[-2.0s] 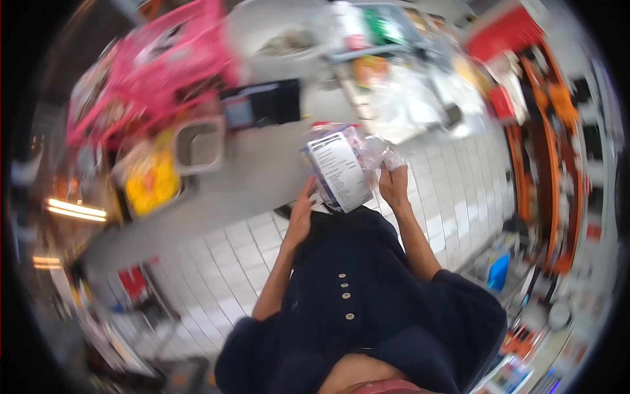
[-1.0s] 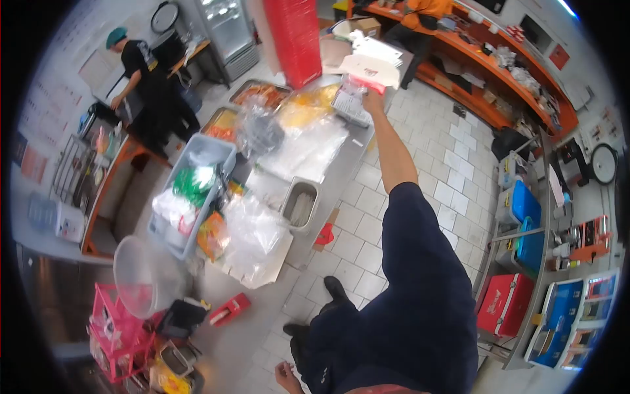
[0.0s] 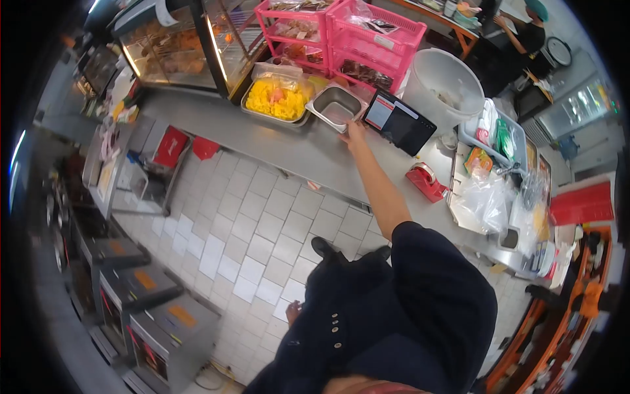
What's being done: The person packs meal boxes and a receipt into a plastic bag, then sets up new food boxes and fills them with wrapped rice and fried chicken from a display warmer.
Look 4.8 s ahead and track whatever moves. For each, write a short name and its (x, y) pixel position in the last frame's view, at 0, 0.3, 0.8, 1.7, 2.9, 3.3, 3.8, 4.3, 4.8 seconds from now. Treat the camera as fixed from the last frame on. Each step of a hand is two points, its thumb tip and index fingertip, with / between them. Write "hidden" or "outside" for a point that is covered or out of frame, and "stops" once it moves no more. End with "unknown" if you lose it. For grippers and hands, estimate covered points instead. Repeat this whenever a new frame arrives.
small square steel pan: (337, 106) (347, 120) (509, 210) (565, 231) (559, 228) hidden hidden hidden hidden
left hand: (303, 303)/(298, 298) (296, 294)/(293, 287) (308, 257)/(308, 254) (389, 276)/(385, 274) (373, 292)/(370, 292) (318, 297)/(319, 298) (236, 233)/(238, 233) (172, 196)/(176, 199) (192, 153)/(192, 158)
right hand: (345, 117)/(348, 120) (358, 137)/(357, 137) (511, 233)/(507, 236) (559, 226)/(558, 231) (533, 210)/(535, 208) (315, 348)/(313, 343) (126, 312)/(123, 301) (173, 174)/(177, 175) (198, 136)/(203, 129)

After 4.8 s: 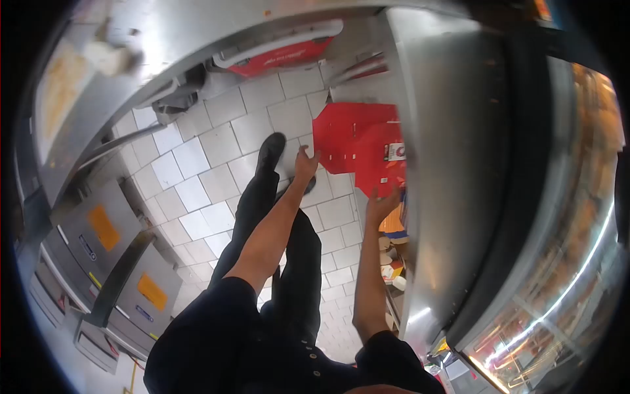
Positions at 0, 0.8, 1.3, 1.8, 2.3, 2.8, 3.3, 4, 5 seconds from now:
stack of red and green food boxes: (382, 158) (384, 151) (377, 152) (357, 144) (319, 144) (295, 150) (413, 138) hidden (372, 129)
red and green food box: hidden hidden hidden hidden hidden (320, 211) (282, 179) (334, 227) (284, 213)
red and green food box: hidden hidden hidden hidden hidden (321, 224) (279, 182) (331, 227) (281, 214)
left hand: (321, 154)/(309, 148) (357, 155)/(362, 156) (352, 160)/(354, 157) (344, 178)/(349, 171) (317, 224)/(332, 199) (322, 268)/(333, 250) (264, 225)/(266, 219) (301, 230)/(324, 217) (200, 78)/(193, 76)
right hand: (374, 186)/(392, 184) (355, 163)/(390, 152) (361, 163)/(379, 149) (357, 177)/(365, 156) (336, 195)/(348, 181) (335, 171)/(326, 167) (389, 158)/(401, 149) (334, 210)/(306, 174) (287, 179)/(286, 169)

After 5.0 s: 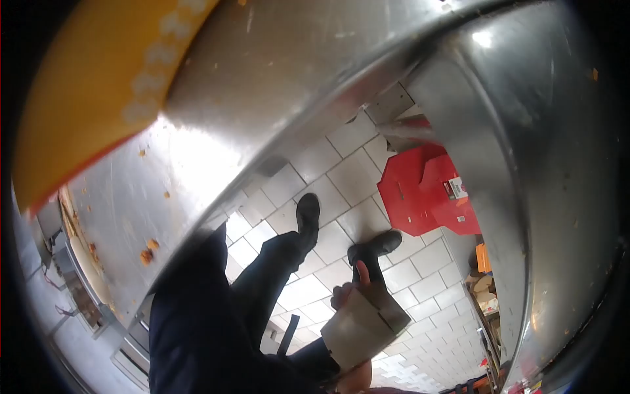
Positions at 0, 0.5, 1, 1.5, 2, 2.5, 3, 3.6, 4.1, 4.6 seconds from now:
red and green food box: (364, 327) (371, 323) (362, 318) (346, 354) hidden (561, 346) (561, 360) (554, 363) (561, 358) (561, 358)
red and green food box: (360, 329) (368, 326) (359, 321) (345, 354) hidden hidden hidden hidden hidden outside
white wrapped rice portion: hidden hidden hidden hidden (260, 279) outside outside outside outside hidden
white wrapped rice portion: hidden hidden hidden hidden (281, 316) outside outside outside outside hidden
left hand: (229, 189)/(223, 185) (233, 147)/(232, 145) (242, 114)/(245, 113) (243, 111)/(252, 106) (244, 315)/(275, 297) unknown
right hand: (361, 291)/(359, 270) (364, 285)/(363, 264) (363, 280)/(364, 260) (382, 313)/(387, 289) unknown

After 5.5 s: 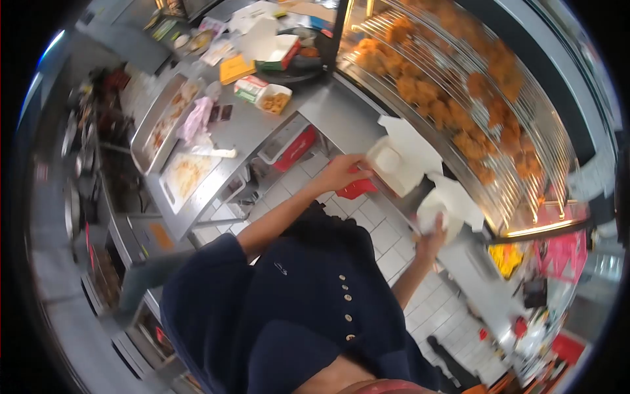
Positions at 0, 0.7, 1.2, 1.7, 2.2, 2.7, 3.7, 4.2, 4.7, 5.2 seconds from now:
small clear plastic bag: hidden (239, 44) (239, 44) (234, 40) (247, 53) (338, 108) (356, 132) (337, 121) (340, 82) (350, 60)
sliding glass warmer door: (408, 59) (408, 59) (408, 59) (408, 59) (408, 59) (408, 59) (408, 59) (408, 59) (421, 53) (473, 114)
left hand: (370, 175)/(366, 163) (227, 111)/(226, 111) (223, 43)/(222, 40) (231, 37)/(230, 39) (242, 53)/(240, 57) (317, 111)/(321, 115) (355, 147)/(357, 129) (334, 124)/(339, 116) (327, 76)/(338, 73) (349, 54)/(354, 52)
right hand: (441, 214)/(444, 210) (425, 192)/(432, 192) (300, 179)/(303, 178) (305, 189)/(312, 189) (282, 110)/(288, 105) (327, 126)/(332, 118) (350, 161)/(356, 158) (421, 113)/(432, 108) (406, 79)/(412, 52) (429, 121)/(446, 104)

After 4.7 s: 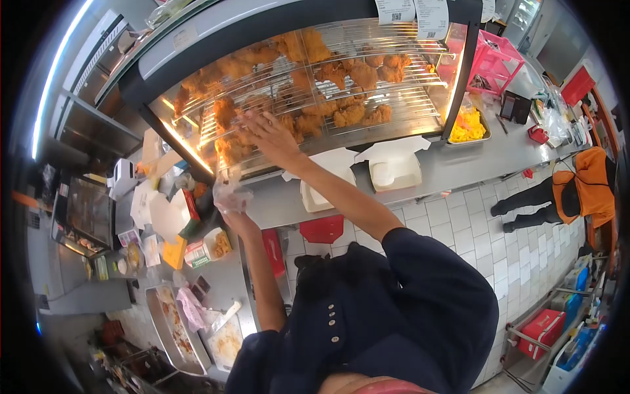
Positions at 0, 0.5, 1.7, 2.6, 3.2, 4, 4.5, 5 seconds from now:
small clear plastic bag: (231, 194) (221, 172) (268, 130) (312, 189) (262, 154) (283, 127) stops
sliding glass warmer door: (251, 106) (324, 94) (376, 82) stops
fried chicken piece: hidden hidden (272, 133) (335, 196) (341, 189) stops
left hand: (219, 204)/(223, 191) (214, 173)/(216, 165) (280, 138)/(281, 127) (322, 199)/(321, 184) (259, 165)/(255, 149) (301, 132)/(295, 127) (296, 140)/(291, 130) (292, 141)/(286, 132)
right hand: (258, 143)/(238, 126) (299, 149)/(293, 126) (391, 274)/(389, 273) (387, 255)/(386, 254) (389, 269)/(387, 271) (391, 264)/(391, 265) stops

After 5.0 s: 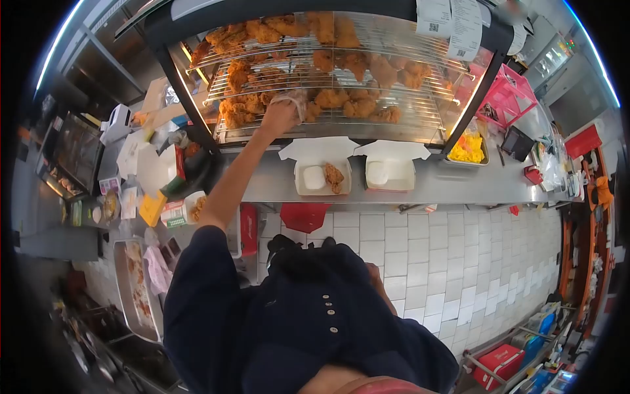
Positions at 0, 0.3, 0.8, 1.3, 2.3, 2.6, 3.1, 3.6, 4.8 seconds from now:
small clear plastic bag: (290, 104) (290, 102) (278, 111) (312, 177) (167, 161) (156, 169) (169, 120) (166, 138) (166, 138)
fried chicken piece: (308, 111) (310, 112) (298, 110) (341, 184) (403, 173) stops
dark stone pestle: hidden hidden hidden hidden (196, 161) (196, 161) (196, 161) (190, 165) (328, 170)
left hand: (299, 119)/(294, 108) (300, 117)/(297, 107) (294, 120)/(290, 108) (333, 190)/(337, 171) (170, 165)/(166, 165) (157, 170)/(157, 169) (146, 141)/(142, 131) (211, 263)/(215, 260) (247, 226)/(249, 221)
right hand: (361, 265)/(361, 263) (361, 260)/(362, 257) (365, 269)/(363, 269) (359, 263)/(357, 264) (361, 259)/(359, 260) (333, 242)/(335, 247) (259, 249)/(267, 250) (194, 164)/(192, 153) (325, 163)/(338, 164)

